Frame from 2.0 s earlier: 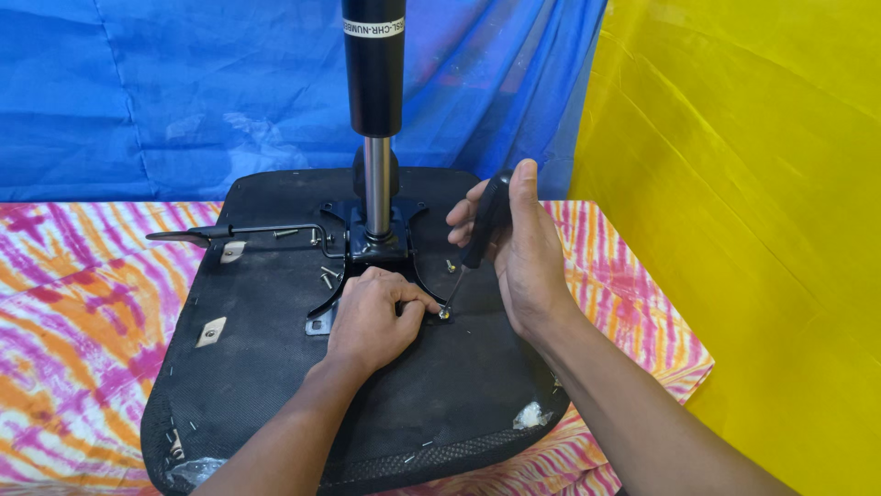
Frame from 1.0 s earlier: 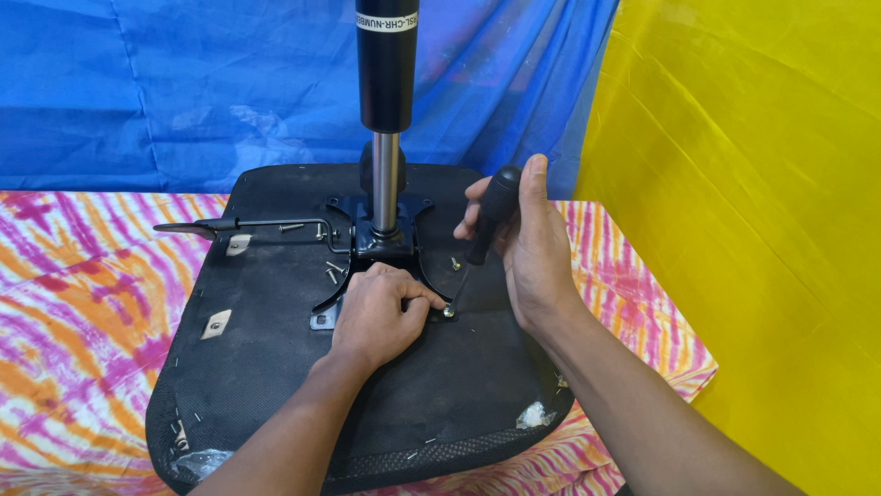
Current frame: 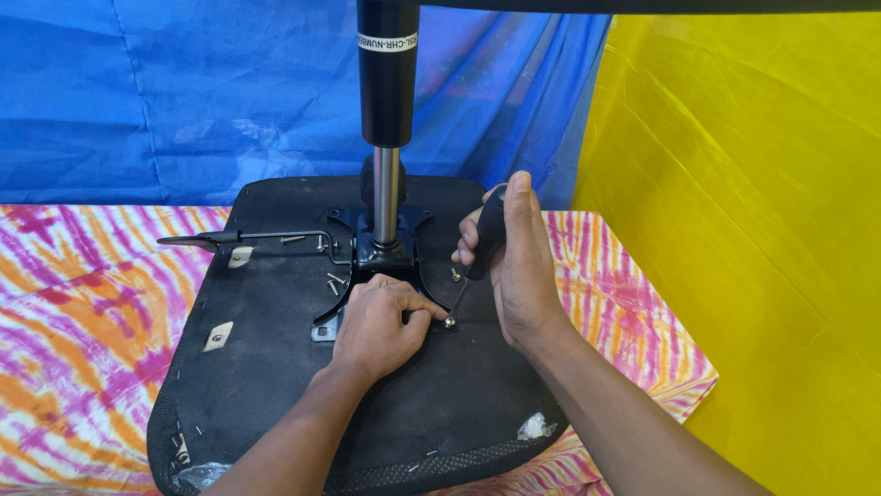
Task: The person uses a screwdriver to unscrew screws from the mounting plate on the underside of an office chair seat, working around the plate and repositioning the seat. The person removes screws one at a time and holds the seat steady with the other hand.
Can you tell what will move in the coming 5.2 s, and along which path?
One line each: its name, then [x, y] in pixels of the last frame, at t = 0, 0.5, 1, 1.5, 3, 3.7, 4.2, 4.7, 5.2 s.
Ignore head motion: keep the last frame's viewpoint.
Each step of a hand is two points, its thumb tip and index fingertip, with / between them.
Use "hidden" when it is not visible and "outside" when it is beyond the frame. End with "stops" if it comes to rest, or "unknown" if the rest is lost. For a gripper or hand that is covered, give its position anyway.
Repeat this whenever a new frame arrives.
right hand: [529, 178]/[488, 210] [554, 174]/[476, 206] [548, 180]/[473, 210] [543, 175]/[482, 206] [550, 172]/[481, 200] [546, 170]/[477, 206] [543, 169]/[473, 206] [536, 177]/[470, 209] [529, 175]/[482, 212]

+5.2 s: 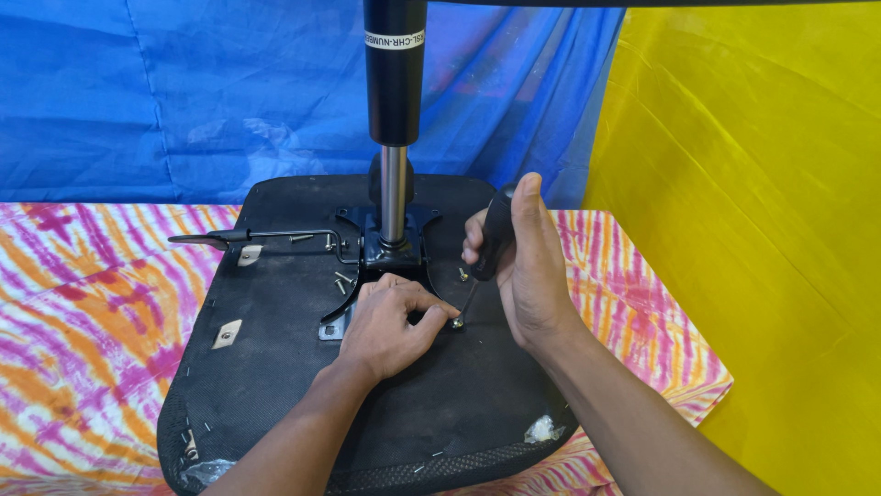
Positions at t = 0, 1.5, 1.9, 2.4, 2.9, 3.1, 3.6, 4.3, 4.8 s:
black-handled screwdriver: [489, 251] [492, 249] [491, 247] [486, 244] [507, 250] [497, 274] [432, 328] [558, 307] [533, 334]
small metal screw: [457, 324] [456, 319] [458, 323] [454, 322] [452, 311] [431, 293] [318, 277] [322, 284] [311, 285]
left hand: [442, 310]/[450, 317] [448, 324]/[449, 311] [458, 329]/[455, 315] [451, 331]/[452, 319] [450, 313]/[440, 312] [435, 299]/[432, 292] [328, 284]/[315, 278] [322, 293]/[312, 283] [317, 299]/[293, 279]
right hand: [540, 175]/[492, 213] [548, 187]/[493, 208] [557, 185]/[481, 208] [543, 179]/[467, 217] [552, 182]/[483, 226] [501, 192]/[463, 247] [412, 291]/[423, 337] [550, 243]/[521, 279] [521, 270]/[500, 310]

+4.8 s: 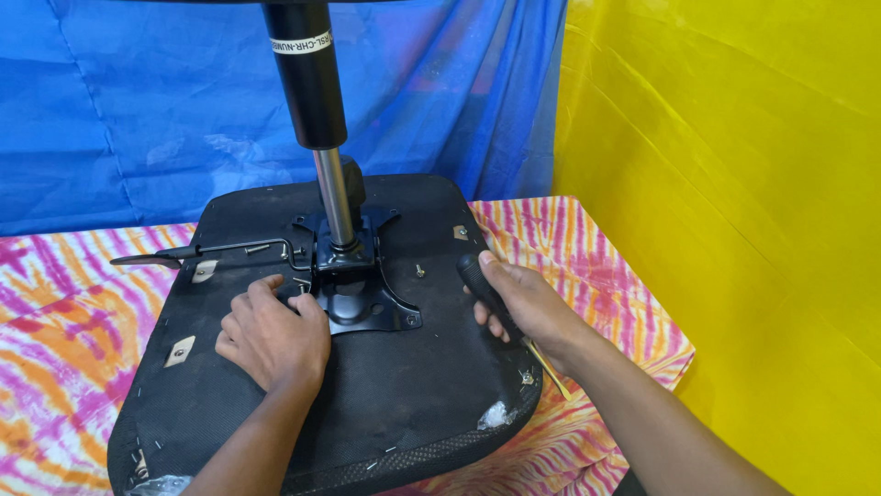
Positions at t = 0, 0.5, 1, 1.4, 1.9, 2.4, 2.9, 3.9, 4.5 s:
black-handled screwdriver: [504, 317] [483, 308] [496, 316] [510, 331] [504, 331] [535, 298] [549, 295] [546, 298] [551, 291]
small metal screw: [287, 286] [276, 288] [264, 290] stops
left hand: [295, 299]/[270, 281] [348, 294]/[337, 276] [466, 297]/[455, 301] [463, 296]/[451, 301] [464, 302]/[450, 313] [503, 336]/[503, 328] [523, 357]/[522, 345] stops
right hand: [487, 255]/[472, 296] [480, 266]/[469, 317] [493, 266]/[476, 314] [497, 271]/[481, 315] [492, 271]/[473, 313] [529, 233]/[512, 269] [560, 221]/[531, 254] [558, 237]/[546, 247] [596, 212]/[544, 257]

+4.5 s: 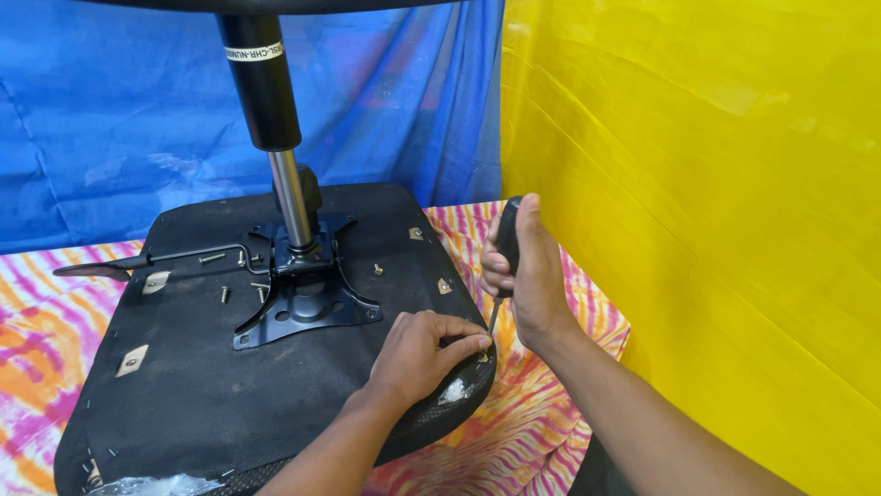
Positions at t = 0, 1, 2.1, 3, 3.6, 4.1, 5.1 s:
black-handled screwdriver: [505, 269] [502, 279] [511, 241] [508, 272] [502, 273] [504, 277] [511, 273]
left hand: [485, 340]/[484, 333] [488, 341]/[486, 334] [486, 351]/[481, 334] [489, 352]/[483, 336] [485, 353]/[481, 335] [459, 334]/[474, 326] [455, 345]/[480, 349]
right hand: [538, 196]/[497, 240] [520, 212]/[500, 246] [496, 212]/[486, 246] [538, 197]/[510, 228] [527, 191]/[503, 235] [539, 192]/[503, 235] [568, 196]/[495, 224]

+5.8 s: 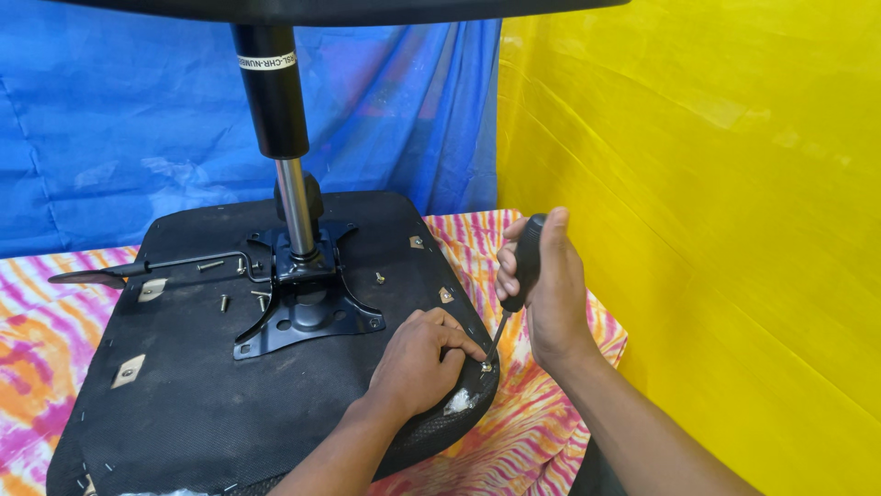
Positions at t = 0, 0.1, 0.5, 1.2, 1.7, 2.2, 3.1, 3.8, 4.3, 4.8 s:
left hand: [457, 354]/[480, 357] [457, 354]/[480, 357] [458, 354]/[481, 356] [457, 352]/[481, 354] [469, 366]/[479, 356] [482, 372]/[479, 359] stops
right hand: [565, 211]/[512, 237] [544, 214]/[518, 237] [557, 215]/[512, 241] [550, 217]/[520, 242] [553, 224]/[521, 247] [541, 219]/[517, 249] [573, 220]/[509, 246] [576, 216]/[510, 247] [557, 217]/[498, 255] [533, 220]/[508, 245]

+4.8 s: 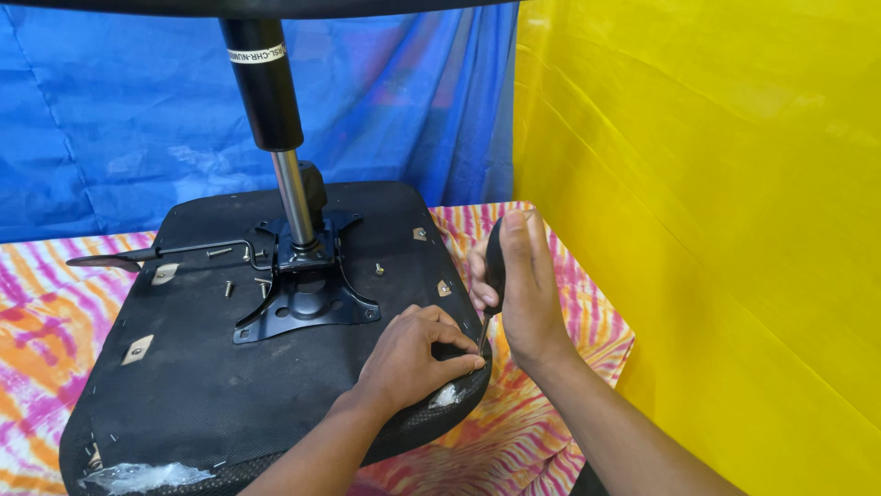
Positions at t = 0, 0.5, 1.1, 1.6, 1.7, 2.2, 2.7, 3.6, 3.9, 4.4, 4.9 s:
right hand: [520, 217]/[496, 243] [551, 209]/[509, 238] [550, 200]/[498, 239] [547, 213]/[488, 257] [556, 212]/[490, 255] [545, 209]/[485, 248] [519, 203]/[494, 239] [536, 198]/[484, 228] [498, 213]/[481, 235] [531, 213]/[506, 243] [539, 209]/[486, 243]

